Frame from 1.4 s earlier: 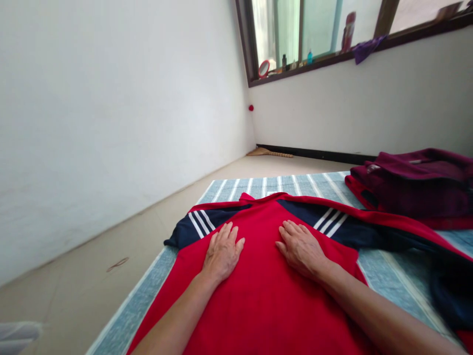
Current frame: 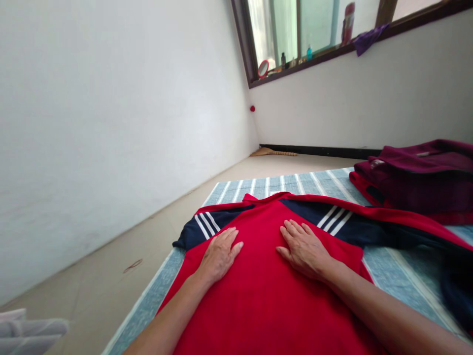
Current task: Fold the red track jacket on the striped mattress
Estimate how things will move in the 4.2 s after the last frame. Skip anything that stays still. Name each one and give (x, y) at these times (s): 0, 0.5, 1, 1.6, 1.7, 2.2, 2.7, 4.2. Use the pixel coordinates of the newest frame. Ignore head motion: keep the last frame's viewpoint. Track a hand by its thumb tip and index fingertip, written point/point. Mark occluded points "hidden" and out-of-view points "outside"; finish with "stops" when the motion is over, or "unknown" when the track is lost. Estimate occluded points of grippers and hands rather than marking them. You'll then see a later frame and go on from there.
left hand: (241, 244)/(240, 232) (241, 244)/(241, 233) (270, 242)/(273, 231) (283, 239)/(288, 228) (285, 240)/(288, 229) (289, 243)/(291, 232) (294, 255)/(289, 238) (295, 261)/(292, 242)
right hand: (278, 248)/(280, 229) (277, 248)/(280, 229) (278, 246)/(279, 228) (285, 250)/(281, 232) (286, 251)/(282, 231) (292, 251)/(283, 237) (296, 248)/(285, 237) (276, 235)/(279, 235)

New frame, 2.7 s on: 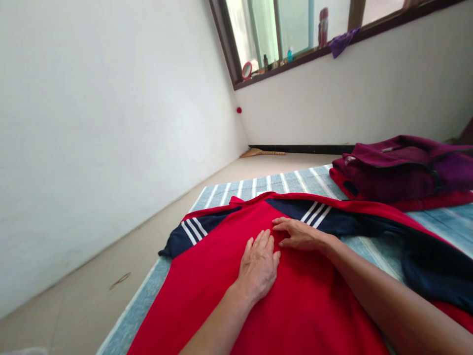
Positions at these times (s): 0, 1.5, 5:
right hand: (280, 247)/(270, 237) (260, 236)/(263, 235) unknown

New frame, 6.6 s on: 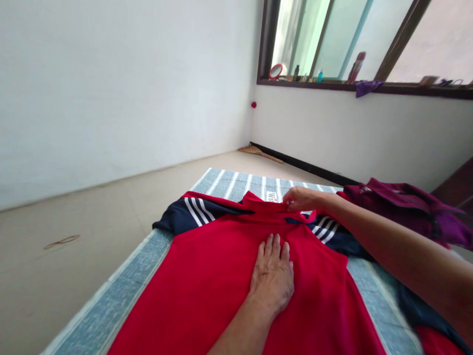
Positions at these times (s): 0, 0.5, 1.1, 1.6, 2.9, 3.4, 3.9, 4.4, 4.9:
red track jacket with navy sleeves: (250, 274) (250, 273) (250, 273) (251, 275) (251, 270) (252, 270) (252, 270) (255, 266) (256, 272)
right hand: (288, 214)/(287, 214) (286, 217)/(289, 213) (272, 206)/(270, 209) (265, 211)/(266, 214) (261, 190)/(265, 190) (280, 194)/(283, 194) (278, 191)/(278, 189) (282, 227)/(280, 213) (305, 250)/(303, 234)

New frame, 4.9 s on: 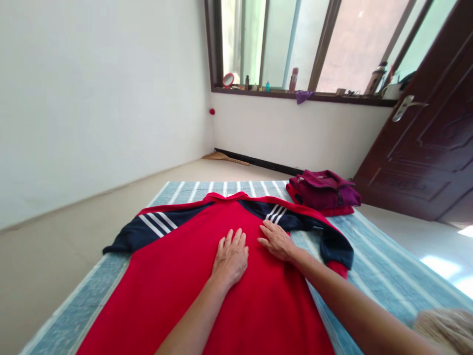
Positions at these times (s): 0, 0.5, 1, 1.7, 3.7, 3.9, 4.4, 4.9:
red track jacket with navy sleeves: (220, 268) (222, 273) (225, 284) (229, 288) (237, 253) (239, 259) (254, 274) (243, 288)
left hand: (246, 248)/(245, 234) (246, 246)/(245, 233) (256, 259)/(244, 242) (258, 265)/(248, 247) (294, 245)/(291, 233) (295, 244)/(291, 231) (300, 244)/(293, 234) (299, 284)/(292, 266)
right hand: (259, 238)/(259, 227) (272, 283)/(271, 258) (297, 337)/(294, 302) (316, 310)/(311, 299) (304, 253)/(304, 251) (311, 279)/(314, 269) outside/(337, 318) outside/(335, 323)

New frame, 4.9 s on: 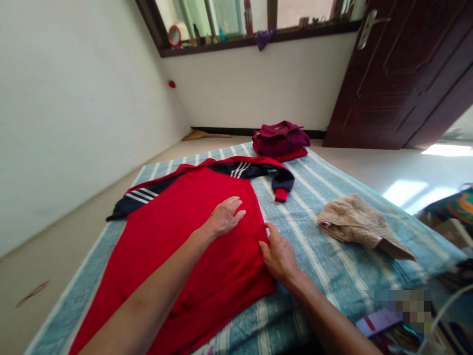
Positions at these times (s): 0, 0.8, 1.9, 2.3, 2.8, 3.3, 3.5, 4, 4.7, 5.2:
red track jacket with navy sleeves: (194, 219) (190, 239) (187, 241) (186, 242) (188, 244) (188, 245) (188, 245) (190, 241) stops
left hand: (242, 212)/(241, 203) (209, 347)/(223, 320) (205, 354)/(221, 326) outside/(173, 342) outside outside outside outside outside outside
right hand: (263, 242)/(264, 226) (266, 247)/(266, 231) (267, 292)/(256, 282) (269, 296)/(259, 281) (270, 300)/(259, 284) (271, 297)/(260, 284) (273, 296)/(261, 283) (278, 299)/(262, 284) (272, 295)/(261, 282) (276, 300)/(260, 287)

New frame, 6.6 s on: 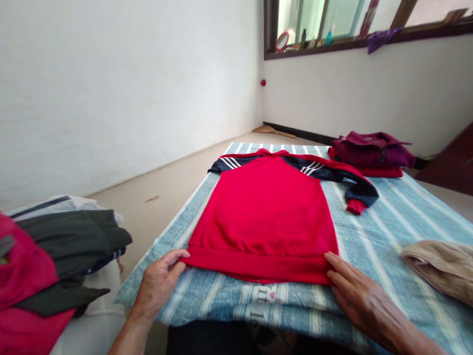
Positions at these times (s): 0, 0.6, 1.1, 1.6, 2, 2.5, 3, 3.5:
right hand: (338, 286)/(325, 276) (343, 283)/(326, 276) (351, 284)/(332, 281) (348, 277)/(330, 274) (345, 271)/(331, 271) (345, 272)/(330, 271) (348, 279)/(331, 282) (336, 283)/(316, 275)

